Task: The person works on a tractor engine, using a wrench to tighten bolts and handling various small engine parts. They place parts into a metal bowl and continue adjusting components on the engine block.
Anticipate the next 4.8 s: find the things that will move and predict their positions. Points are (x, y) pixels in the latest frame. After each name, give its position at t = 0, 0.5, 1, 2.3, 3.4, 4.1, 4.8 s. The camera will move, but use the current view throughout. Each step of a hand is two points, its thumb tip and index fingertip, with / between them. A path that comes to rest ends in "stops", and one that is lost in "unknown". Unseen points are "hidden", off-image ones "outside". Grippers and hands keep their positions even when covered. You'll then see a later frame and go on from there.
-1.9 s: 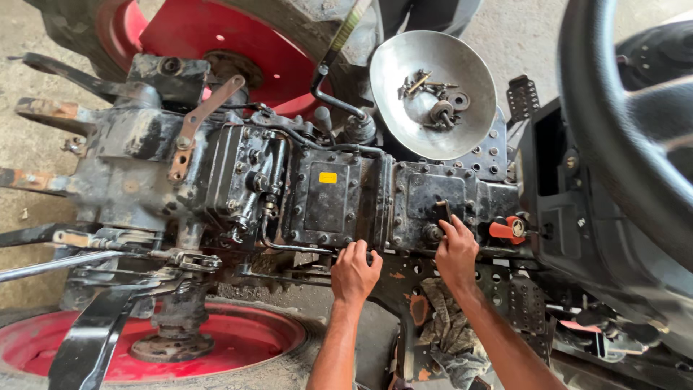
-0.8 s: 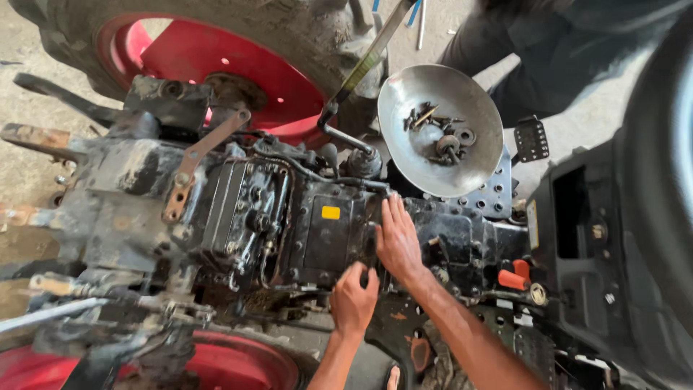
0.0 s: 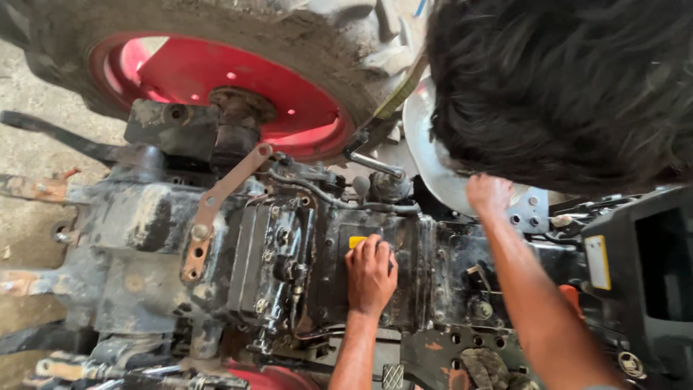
short silver hex bolt: hidden hidden hidden (475, 177) (480, 195) (416, 247) (405, 250)
left hand: (392, 254)/(386, 246) (392, 254)/(388, 245) (394, 251)/(389, 243) (394, 252)/(389, 244) (393, 254)/(388, 248) (394, 255)/(390, 241) (404, 260)/(401, 244)
right hand: (473, 178)/(479, 172) (455, 183)/(450, 177) (473, 181)/(465, 166) (470, 183)/(480, 174) (486, 196)/(489, 190) (440, 251)/(419, 234) (411, 249)/(404, 237)

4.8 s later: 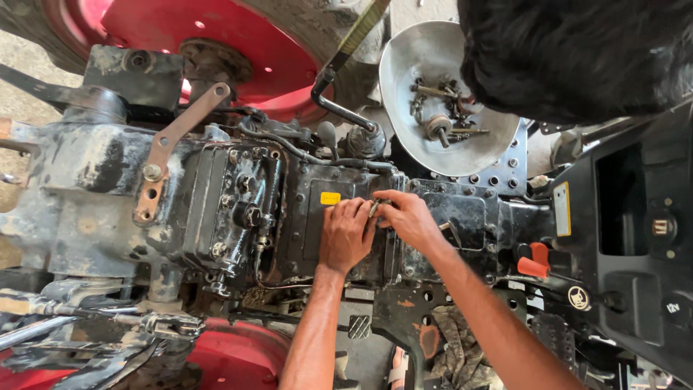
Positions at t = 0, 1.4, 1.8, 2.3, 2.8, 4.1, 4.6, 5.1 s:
short silver hex bolt: (375, 208) (377, 201) (377, 200) (376, 198) (378, 199) (370, 198) (357, 209) (352, 303)
dark steel bolt: hidden hidden hidden hidden hidden hidden (430, 285) (420, 323)
left hand: (374, 218)/(369, 201) (376, 211)/(373, 198) (376, 211)/(373, 197) (376, 208)/(373, 197) (377, 210)/(373, 198) (371, 206)/(369, 198) (356, 217)/(357, 200) (351, 321)/(362, 287)
right hand: (381, 208)/(375, 196) (422, 110)/(422, 95) (421, 104)/(421, 91) (456, 102)/(470, 94) (460, 84)/(454, 88) (429, 219)/(418, 213) (434, 275)/(415, 269) (438, 330)/(408, 294)

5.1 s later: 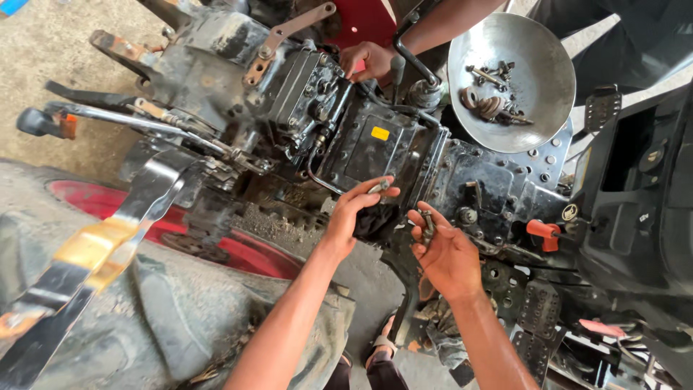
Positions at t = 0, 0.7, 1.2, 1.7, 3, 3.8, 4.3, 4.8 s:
short silver hex bolt: (378, 187) (360, 244) (327, 206) (302, 165) hidden hidden hidden hidden
dark steel bolt: (427, 225) (383, 232) (358, 206) (339, 160) hidden hidden hidden hidden
left hand: (373, 199)/(389, 179) (378, 249)/(371, 246) (337, 207)/(335, 195) (309, 171)/(307, 169) (297, 194)/(295, 197) (296, 197)/(293, 200) (303, 185)/(294, 183) (298, 172)/(304, 184)
right hand: (441, 229)/(423, 204) (389, 226)/(392, 213) (367, 194)/(365, 181) (351, 159)/(349, 154) (314, 160)/(324, 152) stops

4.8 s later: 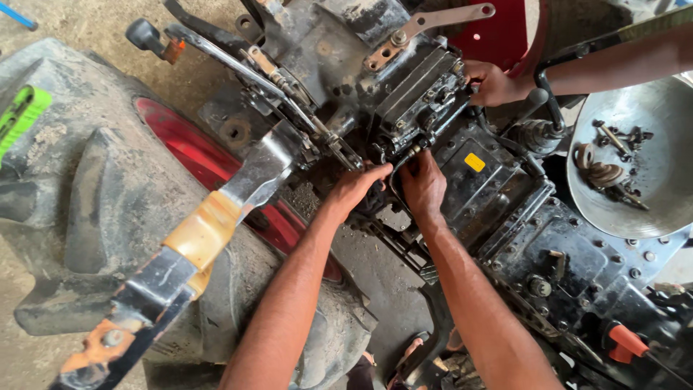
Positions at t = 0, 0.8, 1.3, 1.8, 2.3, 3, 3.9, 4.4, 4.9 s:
left hand: (382, 173)/(379, 186) (377, 186)/(375, 167) (380, 186)/(375, 173) (378, 182)/(374, 159) (374, 183)/(373, 169) (373, 175)/(374, 170) (376, 180)/(377, 168) (377, 178)/(378, 172) (361, 169)/(356, 164)
right hand: (404, 164)/(414, 160) (404, 164)/(412, 160) (403, 165)/(414, 161) (403, 165)/(413, 160) (403, 164)/(412, 161) (404, 164)/(410, 159) (401, 163)/(411, 158) (396, 196)/(396, 182) (368, 178)/(378, 171)

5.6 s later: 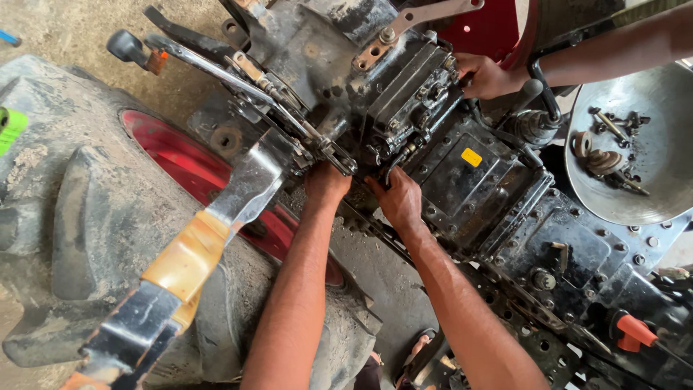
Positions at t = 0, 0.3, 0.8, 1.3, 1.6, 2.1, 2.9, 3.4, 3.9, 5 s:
left hand: (345, 166)/(338, 162) (339, 158)/(334, 152) (347, 155)/(336, 153) (348, 159)/(335, 149) (347, 156)/(333, 145) (342, 160)/(342, 147) (344, 153)/(340, 141) (344, 156)/(339, 157) (349, 148)/(335, 141) (400, 217)/(391, 225)
right hand: (368, 179)/(383, 177) (368, 181)/(383, 177) (369, 180)/(383, 174) (369, 180)/(382, 174) (369, 181)/(382, 175) (368, 181)/(383, 175) (374, 184)/(376, 169) (372, 178)/(380, 171) (372, 176)/(382, 166) (441, 189)/(441, 178)

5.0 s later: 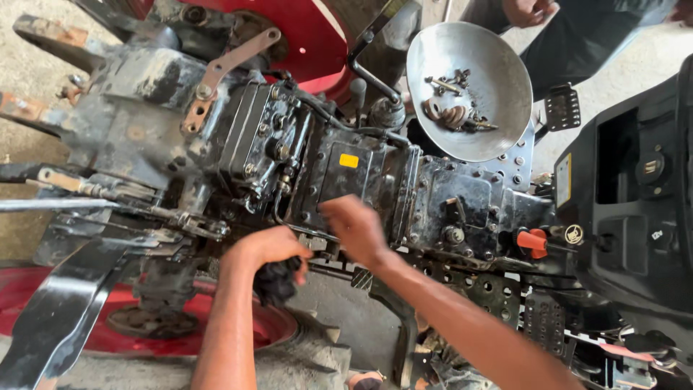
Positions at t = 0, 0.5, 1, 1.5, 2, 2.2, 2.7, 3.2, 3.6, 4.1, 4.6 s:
small dark metal fastener: hidden hidden hidden hidden hidden hidden hidden (388, 175) (370, 182) (356, 183) (345, 164)
left hand: (307, 255)/(303, 267) (356, 166)/(347, 170) (354, 164)/(348, 168) (347, 166)/(344, 169) (348, 166)/(344, 168) (347, 167)/(344, 168) (349, 166)/(344, 171) (355, 169)/(348, 168) (367, 187)/(367, 172) (349, 170)/(350, 168) (350, 160)/(346, 162)
right hand: (329, 215)/(324, 205) (473, 129)/(478, 124) (479, 101)/(487, 96) (476, 92)/(477, 91) (498, 101)/(497, 104) (500, 116)/(498, 117) (485, 138)/(487, 140) (393, 183)/(393, 176) (380, 178)/(375, 179) (373, 197)/(367, 183) (424, 161)/(415, 170)

